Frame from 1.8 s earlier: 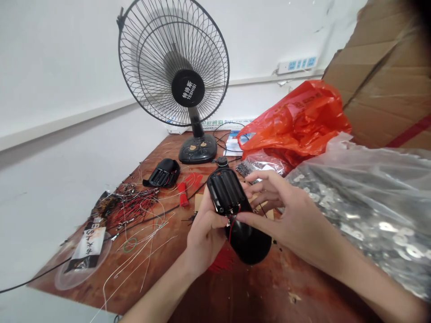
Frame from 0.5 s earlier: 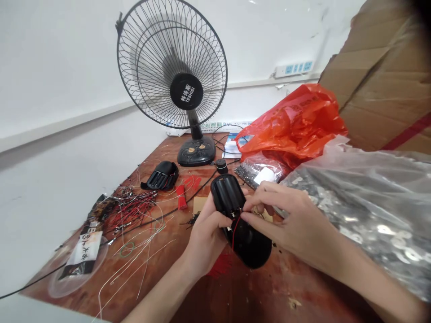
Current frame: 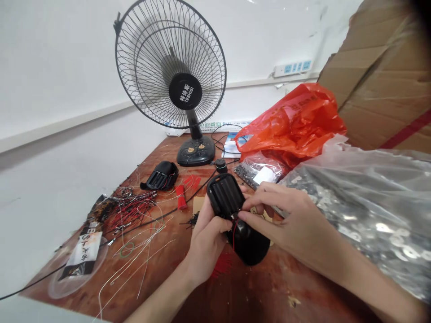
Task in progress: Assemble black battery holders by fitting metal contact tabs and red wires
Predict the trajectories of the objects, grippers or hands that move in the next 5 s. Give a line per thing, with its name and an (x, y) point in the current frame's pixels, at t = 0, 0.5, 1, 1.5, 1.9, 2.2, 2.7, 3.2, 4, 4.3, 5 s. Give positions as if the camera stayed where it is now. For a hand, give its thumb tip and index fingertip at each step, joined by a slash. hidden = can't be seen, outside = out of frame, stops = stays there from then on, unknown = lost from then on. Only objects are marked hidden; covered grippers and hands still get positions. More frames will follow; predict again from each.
black battery holder with red wires: (238, 219) (236, 216) (239, 218) (241, 219) (241, 221) (239, 220) (237, 221) (245, 220) (248, 224) (245, 223) (240, 224)
left hand: (232, 224)/(234, 185) (236, 224)/(236, 192) (231, 215)/(236, 186) (235, 226)/(236, 184) (242, 222)/(239, 191) (241, 224)/(238, 192) (242, 224)/(239, 193) (237, 217)/(237, 190) (234, 217)/(232, 192) (234, 219)/(237, 197) (242, 222)/(239, 204)
right hand: (247, 215)/(247, 216) (249, 211)/(246, 216) (253, 207)/(248, 212) (248, 212)/(250, 220) (248, 212)/(249, 220) (249, 216)/(249, 223) (249, 216)/(248, 225) (254, 210)/(254, 218) (256, 211)/(256, 221) (251, 211)/(253, 220) (253, 221)/(258, 218)

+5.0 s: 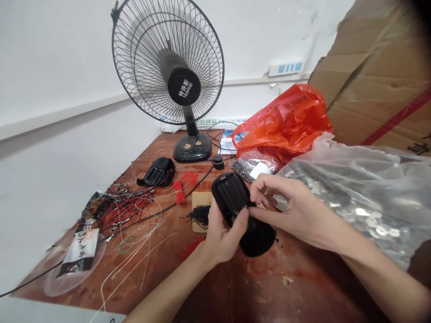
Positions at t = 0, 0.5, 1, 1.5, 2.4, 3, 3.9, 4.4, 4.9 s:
black battery holder with red wires: (242, 212) (247, 216) (245, 221) (245, 217) (239, 210) (236, 207) (243, 215) (243, 213) (252, 207)
right hand: (254, 208)/(258, 205) (253, 207)/(261, 206) (250, 209)/(261, 209) (249, 205)/(260, 208) (254, 191)/(235, 187) (266, 176)/(251, 213) (247, 210)/(252, 204) (243, 213)/(250, 204) (268, 227)/(263, 188)

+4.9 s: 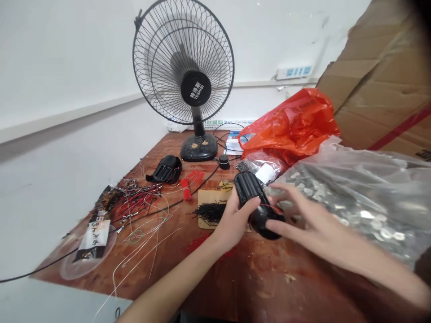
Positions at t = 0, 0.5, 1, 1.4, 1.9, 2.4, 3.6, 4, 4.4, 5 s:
black battery holder with red wires: (259, 204) (257, 203) (250, 200) (245, 198) (244, 196) (247, 200) (258, 210) (257, 211) (259, 210) (262, 211)
left hand: (260, 198)/(256, 183) (251, 188)/(263, 188) (240, 181)/(259, 186) (236, 181)/(255, 188) (235, 180)/(255, 187) (245, 187)/(246, 184) (253, 195)/(257, 193) (251, 195)/(256, 197) (255, 196)/(262, 201) (259, 199)/(264, 199)
right hand: (273, 223)/(269, 187) (290, 197)/(263, 192) (298, 167)/(259, 178) (276, 168)/(250, 191) (303, 201)/(257, 210) (270, 197)/(262, 189) (263, 213)/(261, 205) (264, 213)/(260, 205) (266, 212)/(263, 205) (270, 213)/(263, 208)

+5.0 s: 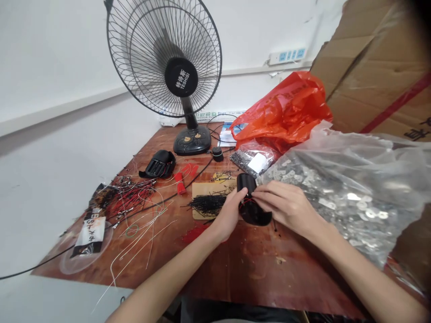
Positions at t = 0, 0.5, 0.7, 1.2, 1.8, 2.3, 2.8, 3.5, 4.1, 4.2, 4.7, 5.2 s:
black battery holder with red wires: (251, 200) (251, 199) (249, 200) (239, 184) (238, 190) (239, 193) (239, 192) (234, 187) (244, 184) (247, 184) (242, 171) (237, 174)
left hand: (248, 188)/(255, 188) (248, 188)/(252, 187) (247, 188)/(251, 189) (245, 192)/(241, 180) (245, 193)/(245, 177) (239, 187)/(240, 179) (240, 183)/(241, 178) (231, 179)/(235, 170) (229, 181)/(248, 175) (233, 181)/(246, 174) (246, 186)/(226, 176) (242, 179)/(233, 163)
right hand: (260, 201)/(253, 197) (259, 202)/(251, 194) (258, 202)/(251, 194) (250, 193)/(242, 180) (247, 202)/(245, 181) (248, 209)/(249, 182) (248, 213)/(249, 182) (236, 229)/(253, 178) (246, 210)/(257, 187) (251, 205)/(258, 186) (265, 187)/(259, 175) (265, 184)/(265, 192)

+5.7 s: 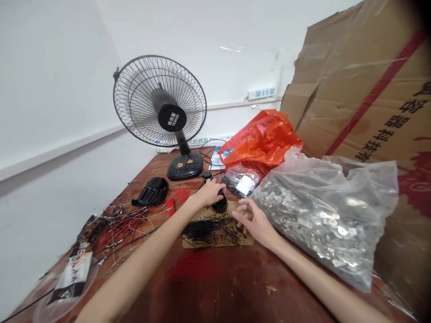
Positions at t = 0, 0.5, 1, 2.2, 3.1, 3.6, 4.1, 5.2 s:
black battery holder with red wires: (220, 201) (220, 188) (218, 208) (236, 205) (233, 210) (232, 219) (230, 226) (130, 187)
left hand: (223, 197)/(224, 193) (207, 203)/(202, 181) (215, 221)/(209, 220) (225, 234)/(235, 225) (225, 228)/(234, 221) (233, 235)/(230, 212) (231, 245)/(228, 206) (124, 187)/(140, 183)
right hand: (234, 212)/(239, 204) (234, 196)/(225, 181) (243, 211)/(240, 183) (239, 209)/(245, 187) (246, 204)/(246, 186) (244, 208)/(239, 201) (247, 211)/(240, 212) (238, 217)/(237, 213)

